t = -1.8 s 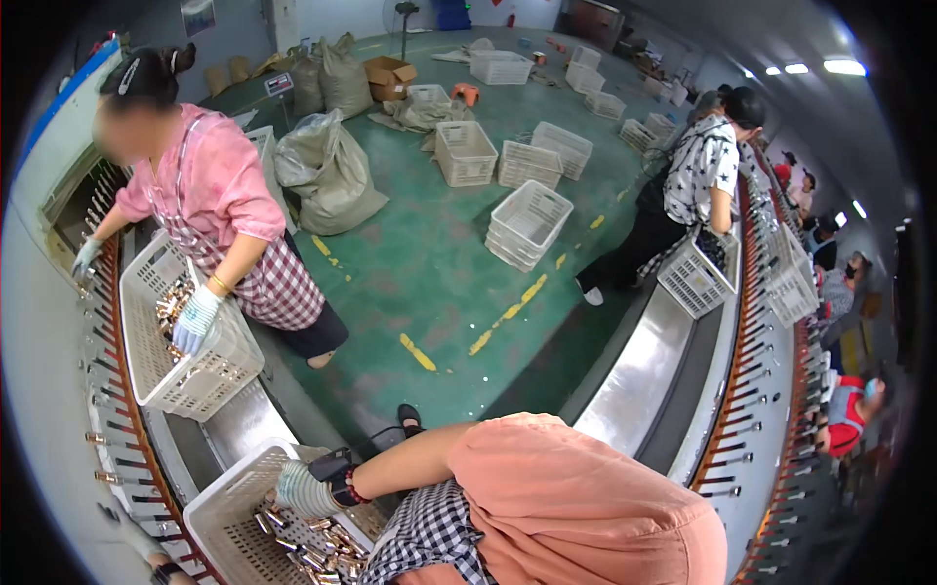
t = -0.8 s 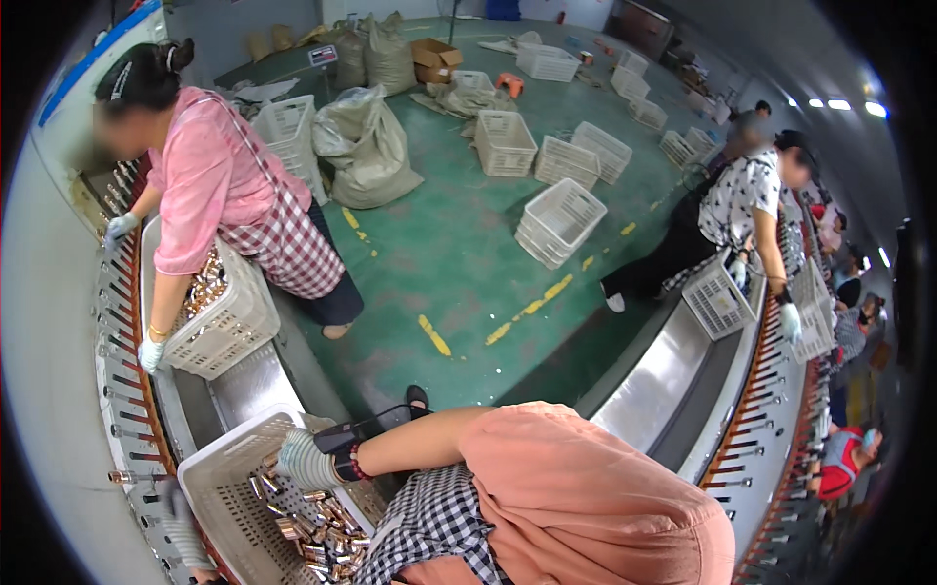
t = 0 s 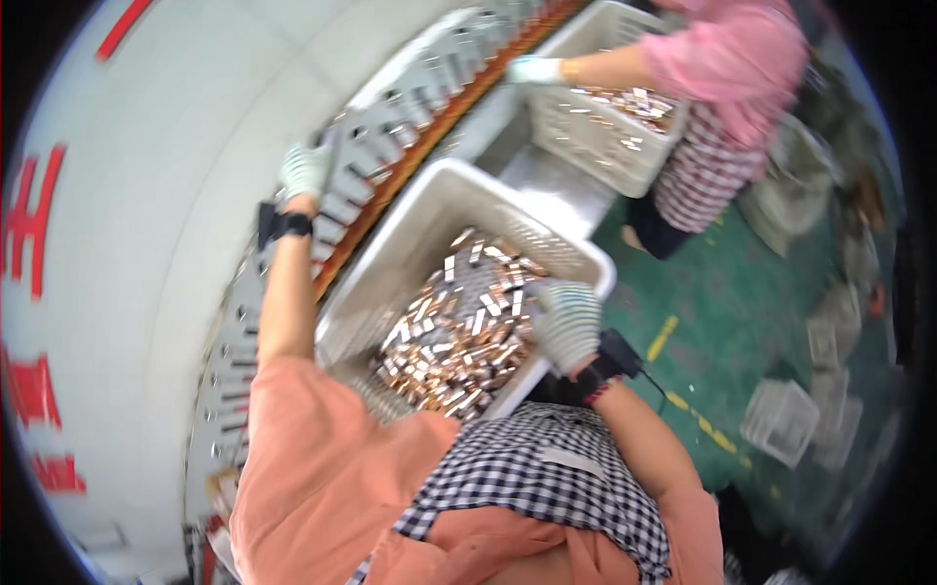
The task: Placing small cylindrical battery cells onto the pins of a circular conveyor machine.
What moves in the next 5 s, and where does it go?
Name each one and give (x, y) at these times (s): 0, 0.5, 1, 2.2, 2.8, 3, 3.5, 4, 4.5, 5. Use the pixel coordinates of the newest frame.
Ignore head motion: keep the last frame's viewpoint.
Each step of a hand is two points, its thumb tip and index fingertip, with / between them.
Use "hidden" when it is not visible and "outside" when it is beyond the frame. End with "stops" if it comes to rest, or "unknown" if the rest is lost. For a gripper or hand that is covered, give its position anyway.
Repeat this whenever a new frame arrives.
white plastic crate of copper cylinders: (457, 300) (457, 300) (457, 300) (457, 300) (457, 300) (457, 300) (457, 300) (423, 306) (428, 292) (403, 302)
left hand: (341, 129)/(335, 130) (355, 237)/(354, 239) (368, 199)/(363, 185) (356, 129)/(349, 118) (366, 114)/(364, 103) (345, 109)/(348, 110) (407, 257)/(408, 236) (338, 383)/(308, 375) (363, 423)/(355, 435) (372, 437)/(361, 438)
right hand: (540, 305)/(537, 299) (527, 297)/(525, 290) (512, 284)/(518, 283) (490, 306)/(499, 301) (491, 321)/(492, 312) (487, 317)/(494, 314) (492, 313)/(498, 311) (514, 287)/(506, 285) (471, 216)/(457, 220) (472, 79)/(463, 66)

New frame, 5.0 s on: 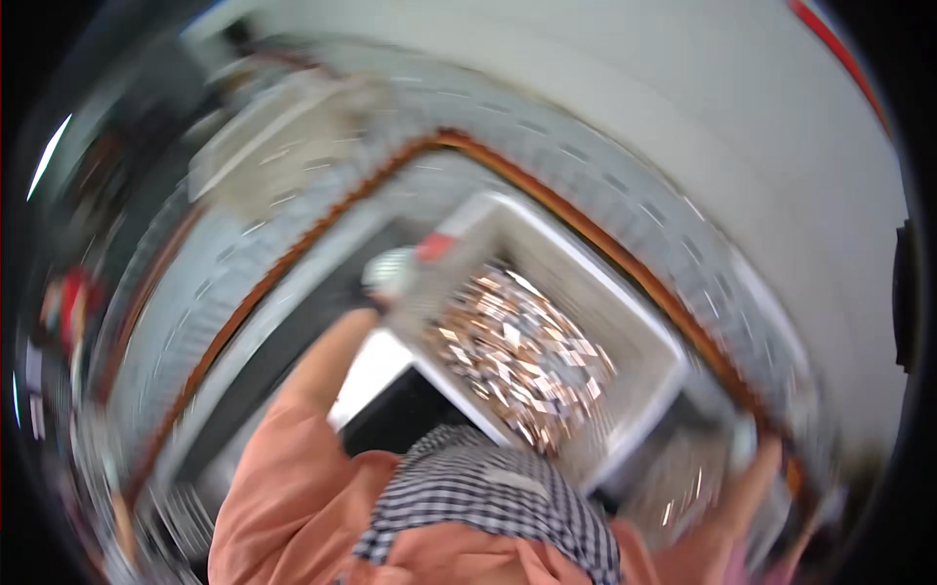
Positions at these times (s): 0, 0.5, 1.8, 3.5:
white plastic crate of copper cylinders: (530, 344) (541, 327) (589, 281) (601, 274)
left hand: (412, 272)/(414, 258) (466, 259)/(458, 255) (476, 229)/(472, 226) (492, 219)/(482, 222)
right hand: (754, 423)/(771, 412) (783, 342)/(788, 319) (710, 315)/(713, 300) (720, 303)/(722, 276)

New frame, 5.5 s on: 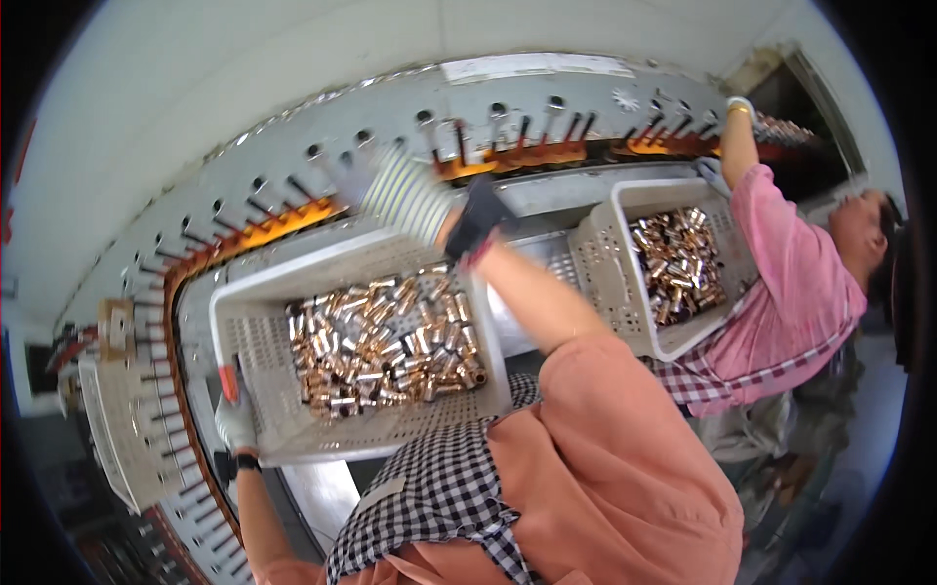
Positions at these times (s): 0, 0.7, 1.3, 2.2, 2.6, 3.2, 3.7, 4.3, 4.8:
white plastic crate of copper cylinders: (363, 348) (370, 325) (379, 324) (402, 315) stops
left hand: (238, 389)/(230, 390) (233, 380)/(220, 374) (221, 294)/(215, 276) (258, 228)/(255, 222) (272, 231)/(276, 205) unknown
right hand: (361, 198)/(354, 185) (453, 304)/(450, 299) (496, 361)/(504, 338) (404, 358)/(414, 352) (380, 368)/(396, 344) (386, 390)/(395, 377) (397, 382)/(400, 370) (410, 394)/(417, 383) (439, 391)/(436, 376)

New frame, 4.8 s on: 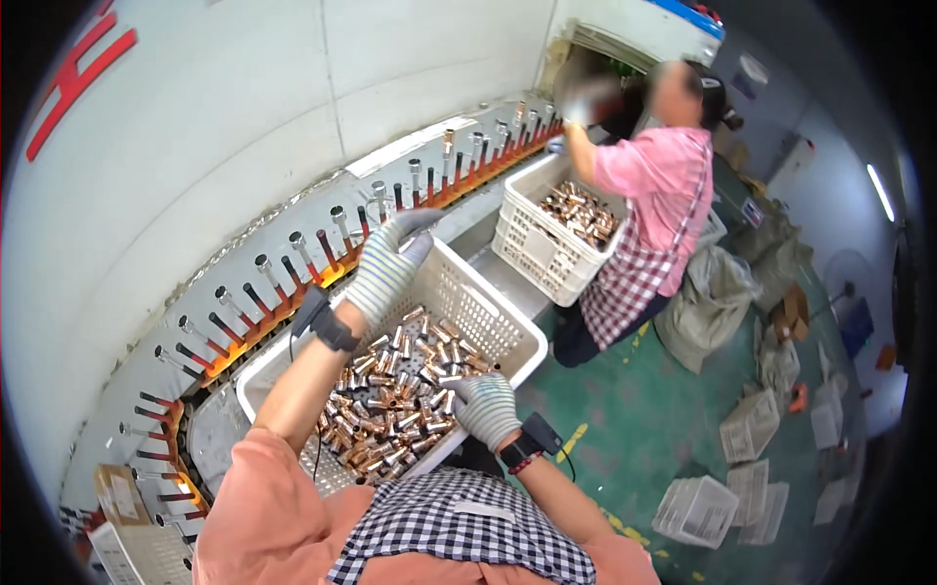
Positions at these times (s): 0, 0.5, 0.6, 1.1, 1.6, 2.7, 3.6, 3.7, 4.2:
small copper cylinder: (449, 139) (449, 139) (449, 139) (449, 139) (449, 139) (347, 165) hidden hidden hidden
left hand: (426, 237)/(433, 210) (401, 168)/(391, 148) (405, 159)/(395, 141) (430, 234)/(432, 230) (358, 284)/(346, 277) (343, 165)/(342, 166) (355, 270)/(348, 275) (350, 276)/(340, 288) (357, 270)/(349, 283)
right hand: (459, 396)/(449, 388) (445, 397)/(446, 387) (446, 397)/(446, 388) (450, 391)/(450, 382) (450, 391)/(447, 384) (507, 328)/(514, 314) stops

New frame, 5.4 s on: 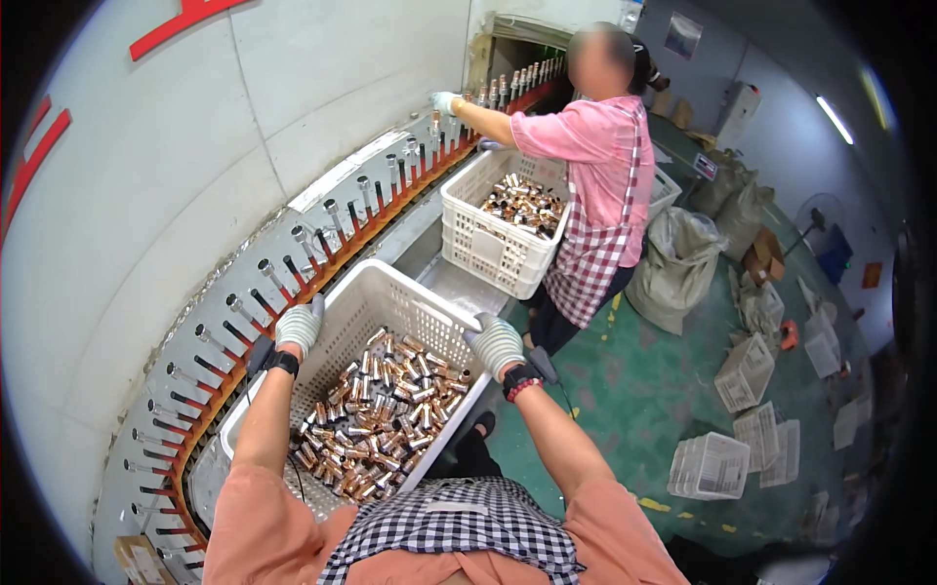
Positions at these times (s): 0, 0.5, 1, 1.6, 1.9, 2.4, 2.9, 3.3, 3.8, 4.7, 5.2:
small copper cylinder: (436, 120) (436, 120) (436, 120) (367, 140) hidden hidden hidden hidden hidden hidden hidden
small copper cylinder: hidden hidden hidden hidden hidden hidden (460, 103) (460, 103) (444, 130) (394, 220) hidden
left hand: (318, 298)/(310, 319) (319, 294)/(313, 313) (358, 209)/(360, 206) (342, 162)/(342, 180) (412, 312)/(407, 312) (301, 354)/(280, 357) (275, 337)/(269, 347) (264, 348)/(261, 361) (276, 358)/(278, 367) (265, 357)/(259, 374) (256, 354)/(256, 371)
right hand: (467, 332)/(477, 320) (467, 333)/(479, 321) (471, 335)/(479, 323) (453, 334)/(459, 322) (469, 336)/(476, 323) (464, 331)/(471, 317) (460, 291)/(458, 308) (450, 183)/(446, 184) (407, 151)/(399, 142) (392, 289)/(393, 305) (455, 141)/(455, 142)

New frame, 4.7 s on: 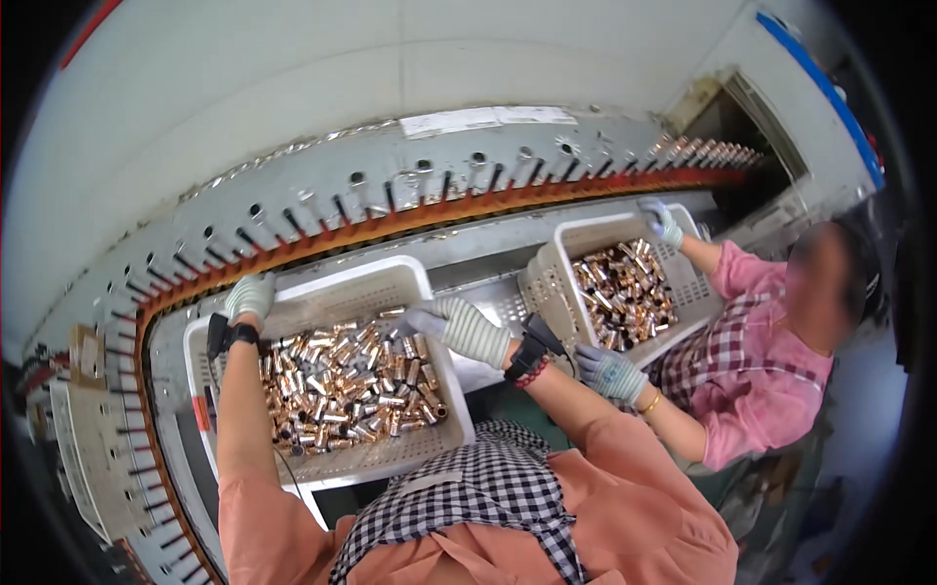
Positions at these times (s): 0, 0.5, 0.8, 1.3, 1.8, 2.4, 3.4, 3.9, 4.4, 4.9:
small copper cylinder: hidden (647, 148) (637, 142) (623, 135) (360, 330) hidden hidden hidden hidden hidden
small copper cylinder: hidden (673, 141) (673, 141) (673, 141) (673, 141) (586, 132) hidden hidden hidden hidden
left hand: (270, 272)/(260, 278) (263, 263)/(258, 275) (265, 263)/(267, 278) (250, 273)/(253, 285) (250, 273)/(251, 285) (255, 270)/(254, 281) (244, 260)/(238, 271) (285, 232)/(281, 234) (285, 230)/(285, 223) (296, 253)/(291, 255)
right hand: (411, 320)/(405, 329) (614, 181)/(615, 178) (624, 122)/(631, 121) (613, 131)/(617, 138) (384, 326)/(372, 309) (590, 123)/(584, 122) (360, 330)/(361, 325) (393, 401)/(395, 402) (463, 386)/(471, 379) (654, 253)/(633, 241)

